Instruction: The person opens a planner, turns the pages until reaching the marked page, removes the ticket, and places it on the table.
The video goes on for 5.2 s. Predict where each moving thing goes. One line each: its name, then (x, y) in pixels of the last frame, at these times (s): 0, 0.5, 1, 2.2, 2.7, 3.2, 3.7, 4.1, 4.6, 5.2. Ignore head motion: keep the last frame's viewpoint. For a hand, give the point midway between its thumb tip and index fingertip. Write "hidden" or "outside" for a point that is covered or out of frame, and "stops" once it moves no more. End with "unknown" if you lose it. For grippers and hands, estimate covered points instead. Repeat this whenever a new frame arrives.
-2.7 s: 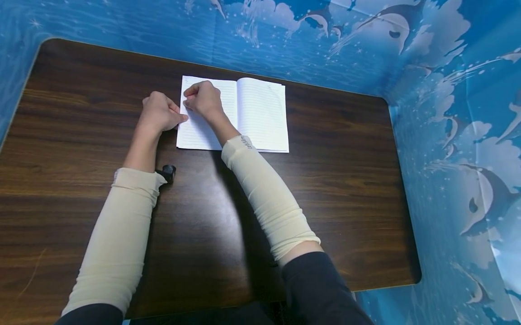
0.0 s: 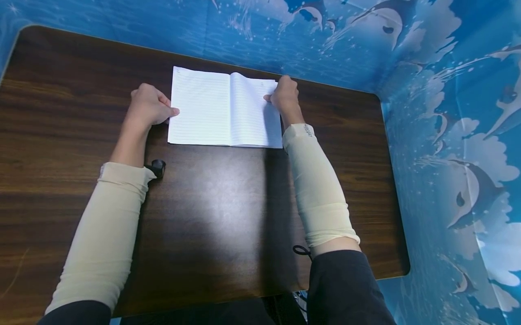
right hand: (265, 91) (263, 95) (269, 95) (271, 73) (255, 60) (226, 51) (198, 53) (181, 67) (176, 79) (173, 87)

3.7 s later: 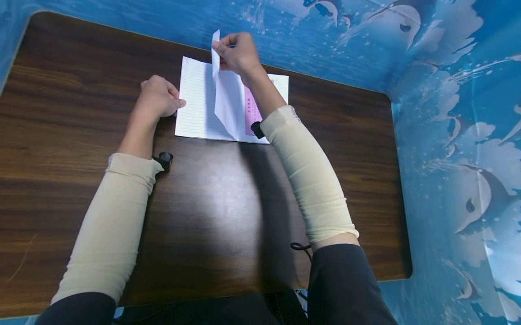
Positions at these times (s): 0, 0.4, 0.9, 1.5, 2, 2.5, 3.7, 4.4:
pink paper ticket: (252, 110) (252, 110) (252, 110) (252, 110) (252, 110) (252, 110) (252, 110) (268, 104)
right hand: (208, 45) (191, 59) (185, 72) (182, 79) (185, 80) (233, 67) (267, 83) (266, 80)

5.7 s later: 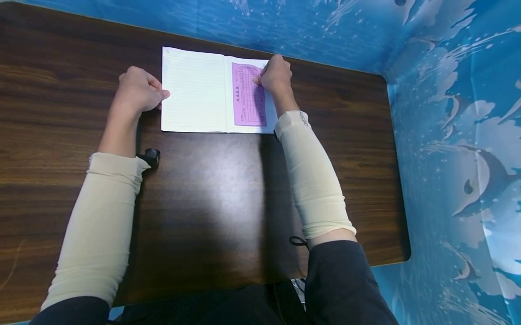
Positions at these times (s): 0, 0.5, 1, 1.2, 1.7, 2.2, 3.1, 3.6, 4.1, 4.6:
pink paper ticket: (249, 95) (251, 86) (299, 78) (312, 89) (312, 103) (313, 103) (319, 98) stops
left hand: (160, 95) (160, 95) (161, 96) (161, 95) (160, 95) (160, 95) (160, 95) (160, 96) (157, 92) (169, 70)
right hand: (251, 75) (260, 72) (309, 65) (323, 75) (319, 93) (322, 87) (269, 75) stops

